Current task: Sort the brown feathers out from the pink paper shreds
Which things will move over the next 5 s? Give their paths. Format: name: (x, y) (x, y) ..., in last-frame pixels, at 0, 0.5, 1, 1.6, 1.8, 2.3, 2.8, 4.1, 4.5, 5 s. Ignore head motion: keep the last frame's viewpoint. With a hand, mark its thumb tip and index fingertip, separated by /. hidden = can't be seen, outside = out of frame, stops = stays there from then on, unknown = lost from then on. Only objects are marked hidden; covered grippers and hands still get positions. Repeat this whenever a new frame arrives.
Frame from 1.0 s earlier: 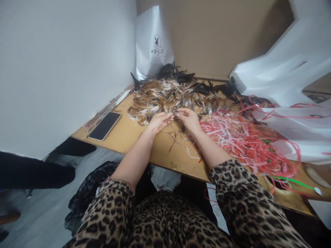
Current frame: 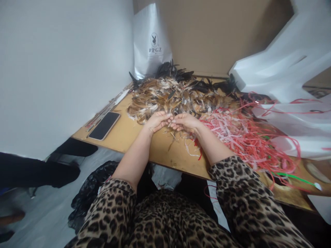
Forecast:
right hand: (171, 122)/(172, 122) (176, 112)/(178, 114) (174, 113)/(177, 114) (175, 111)/(176, 114) (173, 111)/(175, 114) (173, 112)/(176, 116) (172, 114)/(176, 117) (173, 114)/(174, 111) (171, 119)/(171, 115) (171, 118)/(173, 116)

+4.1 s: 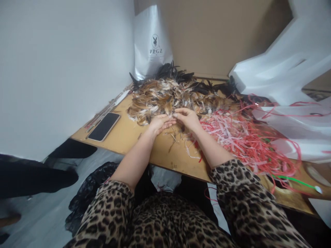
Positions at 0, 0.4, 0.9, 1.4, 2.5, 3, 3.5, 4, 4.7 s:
small bunch of brown feathers: (170, 108) (168, 109) (169, 109) (163, 104) (166, 106) (167, 106) stops
left hand: (173, 117)/(173, 118) (171, 116)/(172, 116) (173, 117)/(174, 117) (166, 111)/(167, 111) (170, 114)/(171, 115) (171, 113)/(173, 114) (173, 115)/(173, 116) (174, 116)/(174, 118) (172, 115)/(172, 115)
right hand: (174, 115)/(174, 112) (171, 120)/(172, 116) (171, 119)/(173, 118) (190, 111)/(189, 111) (181, 112)/(186, 114) (177, 115)/(182, 116) (177, 114)/(182, 116) (174, 115)/(177, 116) (176, 115)/(178, 115)

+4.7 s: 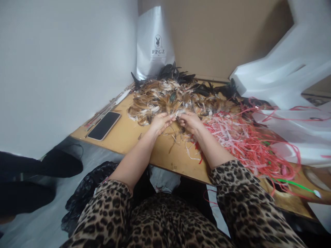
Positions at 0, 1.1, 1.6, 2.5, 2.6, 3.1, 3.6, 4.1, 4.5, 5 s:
small bunch of brown feathers: (171, 106) (172, 108) (171, 107) (171, 108) (171, 108) (172, 108) (175, 108) (179, 107) stops
left hand: (173, 116)/(173, 116) (176, 118)/(176, 118) (174, 117)/(174, 117) (175, 117)/(175, 118) (175, 117)/(176, 118) (176, 119)/(175, 120) (178, 118)/(177, 120) (178, 119)/(176, 123) (179, 119)/(180, 123) (179, 121)/(179, 123)

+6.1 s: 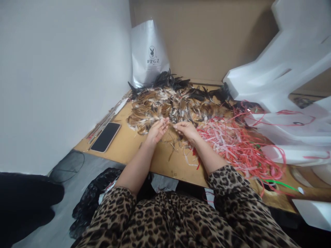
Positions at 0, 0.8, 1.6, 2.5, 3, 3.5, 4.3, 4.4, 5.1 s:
small bunch of brown feathers: (165, 112) (169, 116) (172, 117) (171, 118) (173, 118) (178, 116) (172, 116) stops
left hand: (164, 121)/(165, 120) (172, 124)/(174, 125) (176, 128)/(176, 130) (174, 127)/(176, 127) (175, 128)/(176, 130) (178, 130)/(178, 132) (172, 125)/(173, 127) stops
right hand: (174, 126)/(174, 128) (176, 122)/(176, 123) (175, 125)/(178, 127) (172, 129)/(173, 120) (174, 127)/(174, 127) (174, 125)/(177, 130) (197, 127)/(196, 128) (199, 129)/(197, 130) (195, 124)/(195, 123)

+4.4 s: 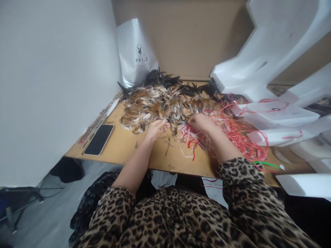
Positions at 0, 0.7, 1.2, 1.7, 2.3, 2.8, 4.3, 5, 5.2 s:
small bunch of brown feathers: (165, 113) (165, 113) (164, 112) (167, 116) (172, 121) (171, 123) (184, 125) (179, 133) (180, 122)
left hand: (165, 121)/(166, 123) (165, 121)/(166, 122) (166, 121)/(166, 124) (169, 124)/(170, 126) (175, 130)/(173, 132) (175, 136)/(172, 139) (177, 131)/(176, 135) (176, 137)/(174, 140) (174, 131)/(173, 134)
right hand: (191, 123)/(189, 124) (187, 117)/(187, 117) (177, 126)/(178, 125) (177, 126)/(176, 126) (178, 123)/(177, 125) (172, 132)/(174, 134) (176, 126)/(177, 127) (174, 130)/(175, 132) (175, 127)/(176, 128)

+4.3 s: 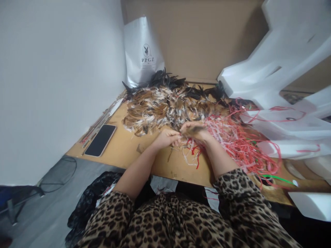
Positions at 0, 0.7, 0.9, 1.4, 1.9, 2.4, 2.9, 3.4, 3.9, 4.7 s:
small bunch of brown feathers: (189, 131) (183, 139) (186, 128) (177, 123) (178, 119) (177, 118) (176, 121) (176, 121) (177, 123) (176, 124)
left hand: (182, 137)/(180, 141) (181, 143)/(178, 146) (179, 138)/(178, 140) (177, 132)/(179, 134) (176, 131)/(177, 133) (177, 129)/(179, 130) (176, 131)/(176, 130) (177, 134)/(177, 133) (179, 135)/(177, 134) (176, 133)/(174, 132)
right hand: (181, 132)/(182, 132) (179, 136)/(180, 138) (180, 133)/(181, 133) (177, 129)/(178, 130) (180, 126)/(181, 127) (178, 129)/(179, 130) (176, 130)/(179, 133) (177, 128)/(177, 130) (178, 132)/(176, 129) (180, 134)/(177, 135)

